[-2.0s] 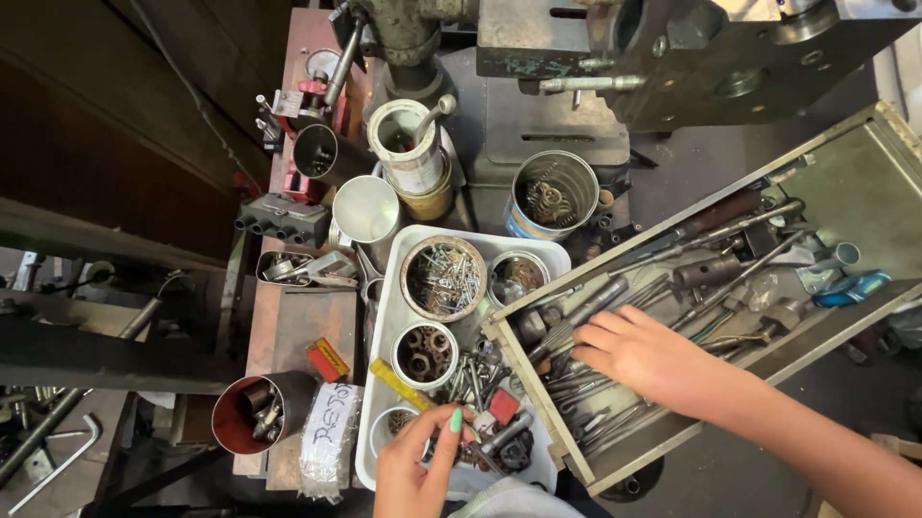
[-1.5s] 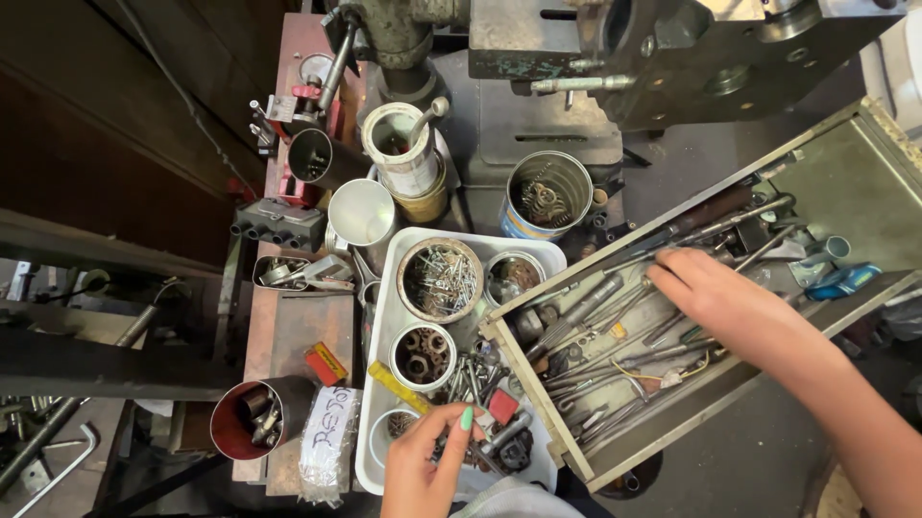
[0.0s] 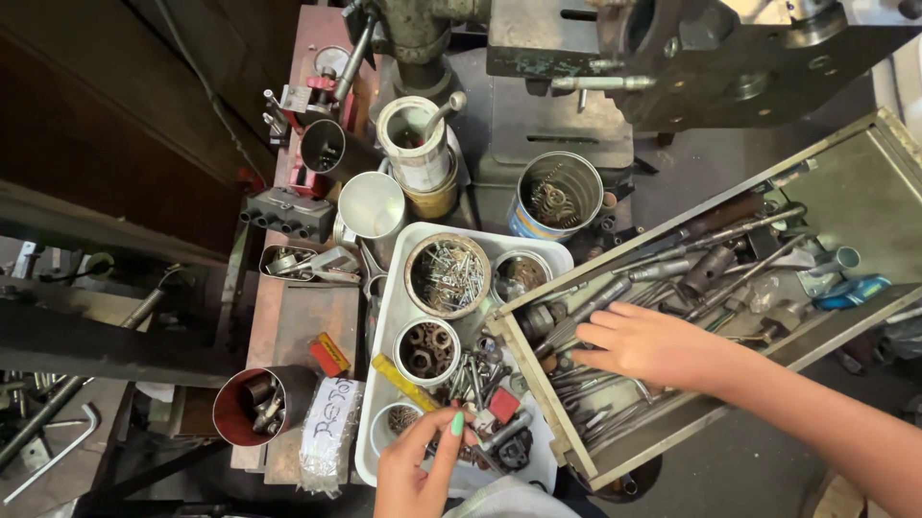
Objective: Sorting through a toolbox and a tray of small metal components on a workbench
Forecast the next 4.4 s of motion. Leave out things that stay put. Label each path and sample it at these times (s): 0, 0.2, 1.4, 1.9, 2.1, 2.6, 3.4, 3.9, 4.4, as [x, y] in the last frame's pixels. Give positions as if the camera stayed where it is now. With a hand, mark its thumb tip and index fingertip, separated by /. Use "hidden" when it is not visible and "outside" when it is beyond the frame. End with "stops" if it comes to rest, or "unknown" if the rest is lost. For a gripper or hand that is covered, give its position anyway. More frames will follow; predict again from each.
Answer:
left hand: [459, 423]/[472, 425] [459, 422]/[473, 427] [473, 419]/[508, 417] [472, 409]/[504, 392] [478, 407]/[509, 390] [460, 411]/[493, 399] [487, 398]/[520, 387] [474, 410]/[511, 403] [480, 409]/[526, 400]
right hand: [609, 352]/[577, 353] [609, 350]/[586, 353] [614, 368]/[601, 352] [602, 364]/[589, 357] [606, 351]/[588, 353] [600, 361]/[583, 364] [528, 443]/[515, 433] [608, 371]/[581, 371] [582, 379]/[577, 377]

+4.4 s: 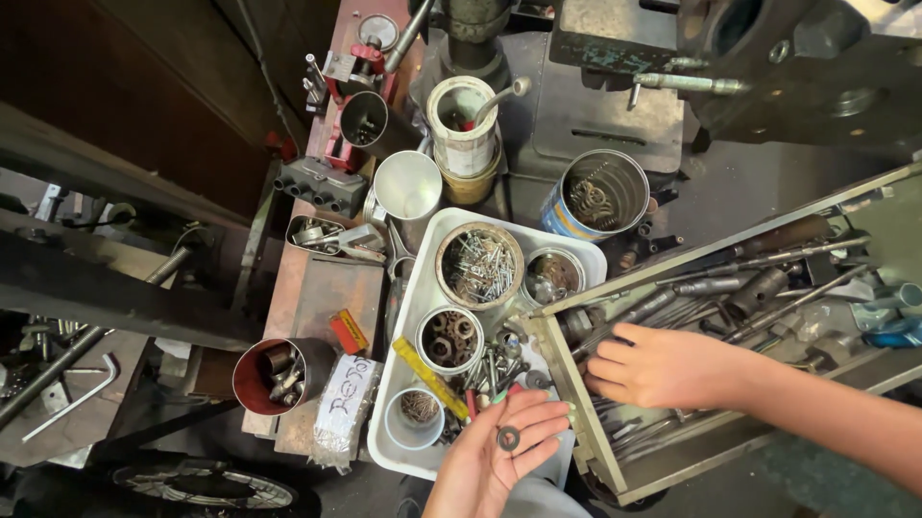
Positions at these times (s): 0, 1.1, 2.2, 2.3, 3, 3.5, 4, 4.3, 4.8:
dark flat washer: [507, 437] [504, 436] [508, 431] [509, 432] [496, 428] [501, 431] [502, 436] [504, 437] [525, 452]
small metal nut: hidden hidden hidden hidden hidden hidden [631, 362] [616, 382] [573, 437]
left hand: [502, 399]/[547, 396] [507, 404]/[535, 400] [501, 395]/[540, 383] [497, 394]/[536, 379] [482, 394]/[519, 374] [493, 400]/[526, 380] [497, 403]/[531, 386] [499, 403]/[535, 389] [521, 417]/[559, 407]
right hand: [607, 381]/[602, 378] [680, 360]/[648, 359] [688, 363]/[649, 347] [685, 364]/[647, 347] [672, 360]/[635, 359] [670, 368]/[639, 362] [649, 371]/[652, 365] [680, 367]/[665, 368] [610, 455]/[592, 434]

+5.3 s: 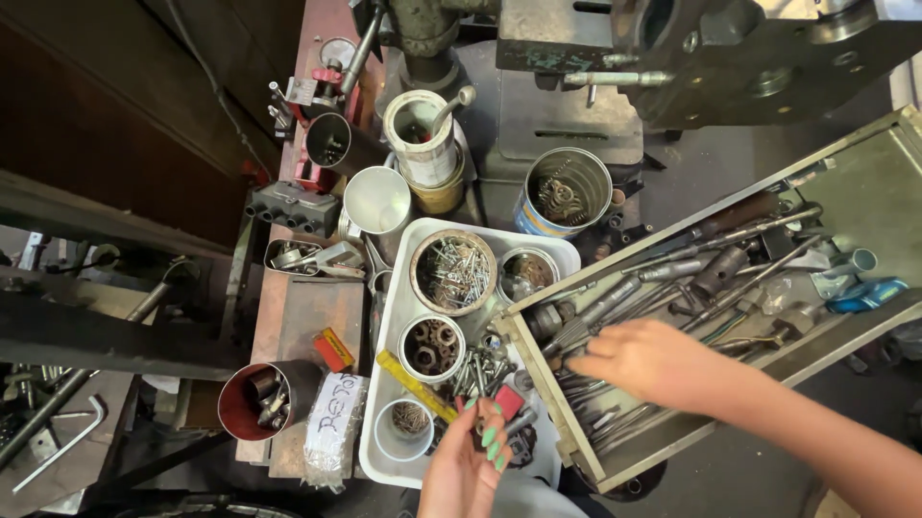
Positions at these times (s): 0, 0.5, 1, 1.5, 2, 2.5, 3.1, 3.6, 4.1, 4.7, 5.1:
left hand: [475, 407]/[493, 414] [478, 408]/[494, 410] [473, 403]/[485, 404] [481, 404]/[492, 408] [516, 414]/[535, 433] [559, 426]/[532, 447] [578, 429]/[555, 452] [575, 430]/[555, 447] [572, 421]/[547, 445] [570, 429]/[533, 456] [572, 430]/[539, 458]
right hand: [600, 368]/[580, 363] [574, 359]/[568, 359] [744, 330]/[705, 299] [742, 320]/[720, 293] [662, 332]/[671, 327] [594, 371]/[574, 376] [575, 377]/[587, 378] [587, 371]/[598, 377] [626, 366]/[598, 355] [582, 377]/[564, 377] [561, 383]/[562, 378]

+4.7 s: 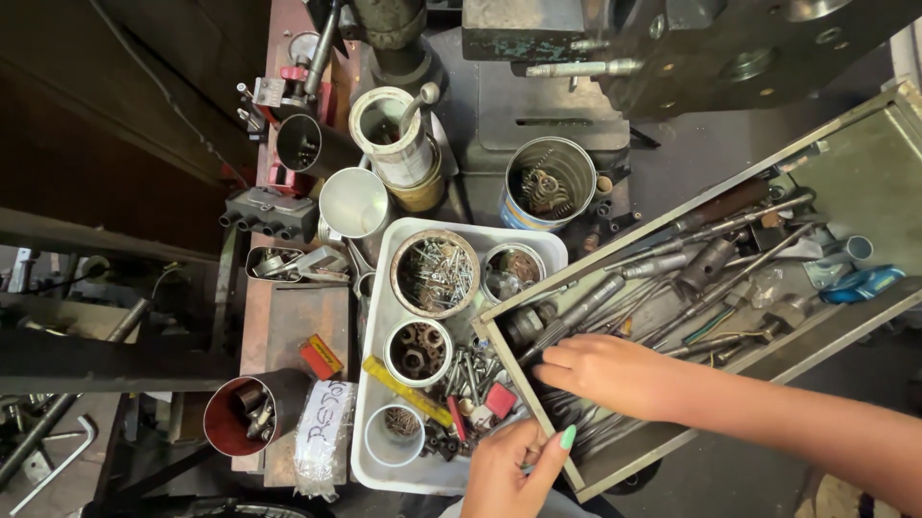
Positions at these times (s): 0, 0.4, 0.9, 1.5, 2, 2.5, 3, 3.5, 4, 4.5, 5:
left hand: [563, 436]/[526, 466] [566, 438]/[532, 467] [566, 435]/[524, 465] [563, 437]/[524, 467] [562, 439]/[524, 470] [564, 443]/[525, 472] [561, 442]/[524, 471] [560, 443]/[523, 472] [560, 447]/[526, 473] [562, 447]/[528, 473] [464, 396]/[510, 418]
right hand: [576, 378]/[557, 380] [554, 386]/[555, 381] [587, 359]/[575, 354] [588, 392]/[585, 377] [591, 411]/[584, 398] [570, 407]/[566, 395] [590, 423]/[599, 422] [576, 388]/[565, 392] [585, 383]/[561, 387] [611, 358]/[615, 363] [618, 341]/[631, 337]

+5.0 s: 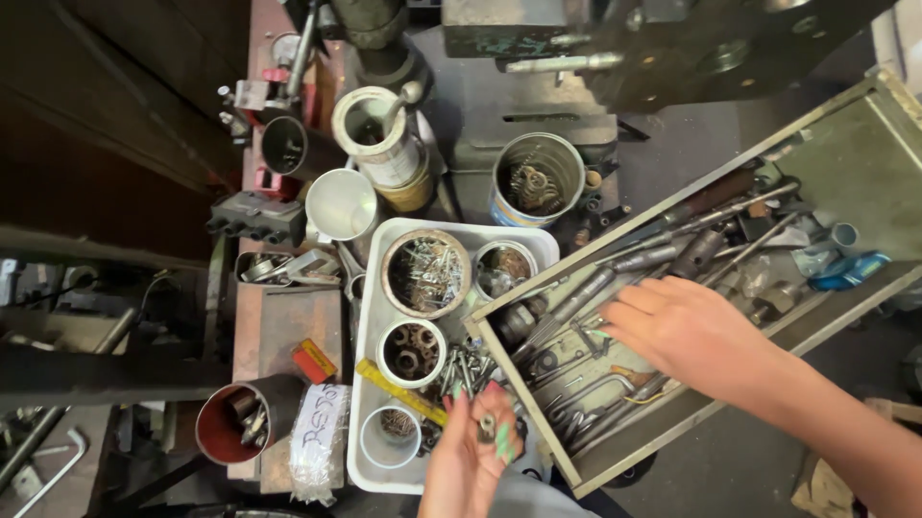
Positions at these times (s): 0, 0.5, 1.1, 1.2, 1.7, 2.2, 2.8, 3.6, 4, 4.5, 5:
large cylindrical steel socket: [696, 255] [696, 255] [696, 255] [696, 255] [696, 255] [696, 255] [688, 262] [719, 315] [728, 445] outside [433, 451]
left hand: [459, 392]/[505, 413] [444, 421]/[443, 401] [491, 331]/[492, 307] [494, 306]/[499, 287] [496, 277]/[487, 257] [441, 351]/[449, 318] [420, 388]/[434, 373] [447, 404]/[466, 394] [407, 419]/[427, 403] [428, 498]/[438, 451] [441, 473]/[436, 446]
right hand: [610, 332]/[623, 328] [608, 389]/[605, 380] [710, 373]/[702, 359] [713, 386]/[704, 372] [733, 446]/[721, 425] [702, 320]/[694, 290] [662, 292]/[703, 242] [759, 326]/[747, 297] [729, 499]/[756, 426] outside outside

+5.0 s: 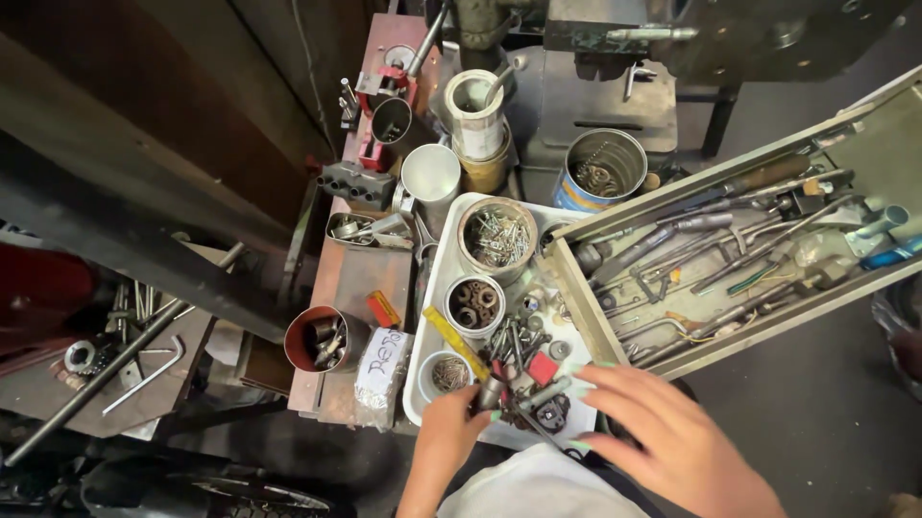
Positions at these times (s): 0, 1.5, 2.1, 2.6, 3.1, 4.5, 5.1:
left hand: [494, 415]/[491, 393] [498, 369]/[498, 347] [505, 354]/[505, 333] [531, 372]/[532, 355] [554, 379]/[539, 365] [534, 413]/[540, 386] [527, 417]/[531, 388]
right hand: [583, 452]/[581, 399] [806, 208]/[795, 175] [886, 196]/[881, 170] [807, 243]/[792, 238] [794, 255]/[775, 252] [736, 306]/[713, 312] [742, 264]/[738, 263]

